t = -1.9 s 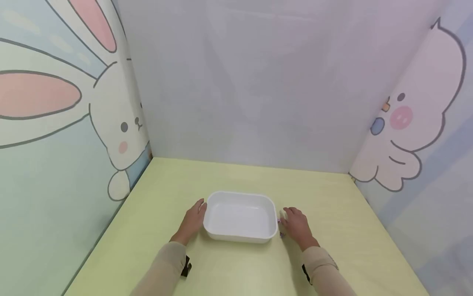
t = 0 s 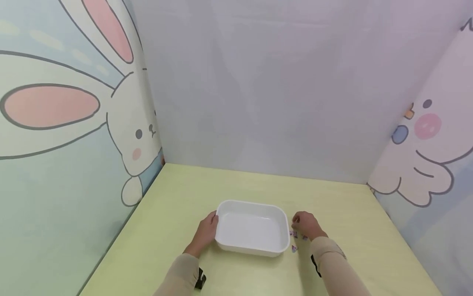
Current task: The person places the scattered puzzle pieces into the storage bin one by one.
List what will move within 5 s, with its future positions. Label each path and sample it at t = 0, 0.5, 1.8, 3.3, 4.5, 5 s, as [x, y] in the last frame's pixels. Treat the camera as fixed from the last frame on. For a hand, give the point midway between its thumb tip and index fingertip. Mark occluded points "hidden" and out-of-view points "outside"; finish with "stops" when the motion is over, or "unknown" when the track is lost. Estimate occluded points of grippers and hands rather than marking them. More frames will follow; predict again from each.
pale pink puzzle piece: [294, 224] [293, 225] [293, 219] [238, 211] hidden hidden
right hand: [295, 227] [295, 228] [294, 222] [238, 213] [228, 218] [228, 218]

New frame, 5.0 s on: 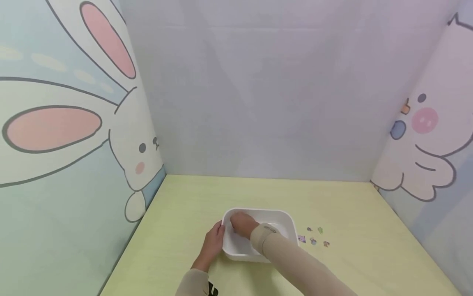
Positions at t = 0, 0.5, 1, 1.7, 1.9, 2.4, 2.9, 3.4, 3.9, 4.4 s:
right hand: [236, 231] [240, 229] [250, 218] [277, 208] [286, 205] [304, 213] [312, 223] [312, 231] stops

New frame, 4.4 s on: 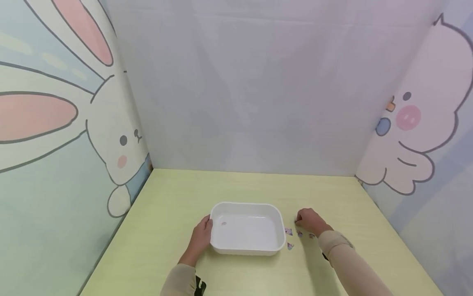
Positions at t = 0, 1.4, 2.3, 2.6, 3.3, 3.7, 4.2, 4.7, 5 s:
dark purple puzzle piece: [296, 221] [288, 206] [258, 206] [251, 209] [239, 217] [236, 219] stops
right hand: [299, 227] [290, 210] [259, 210] [251, 215] [241, 220] [239, 222] stops

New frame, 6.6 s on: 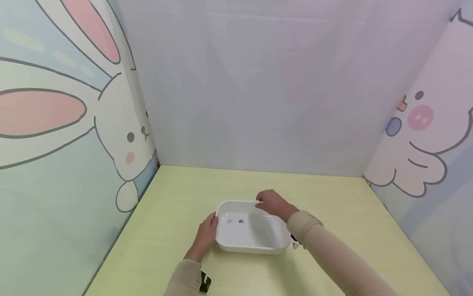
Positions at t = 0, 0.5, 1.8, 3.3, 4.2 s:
right hand: [257, 207] [271, 202] [317, 220] [317, 227] [318, 224]

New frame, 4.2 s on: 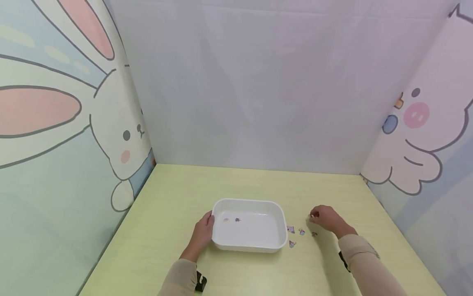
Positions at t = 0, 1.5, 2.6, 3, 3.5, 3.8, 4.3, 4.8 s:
yellow-green puzzle piece: [311, 218] [289, 201] [257, 208] [254, 215] [249, 217] stops
right hand: [313, 221] [290, 204] [258, 214] [255, 222] [251, 223] stops

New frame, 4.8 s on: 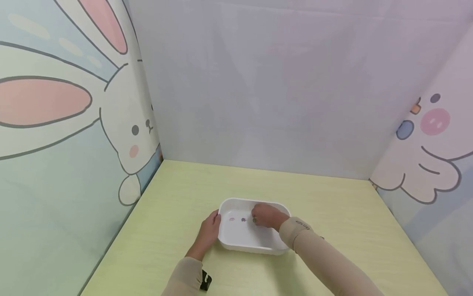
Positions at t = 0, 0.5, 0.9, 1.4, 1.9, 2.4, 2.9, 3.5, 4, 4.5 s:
right hand: [257, 225] [256, 220] [262, 215] [274, 212] [287, 212] [300, 217] [303, 232] [297, 236] stops

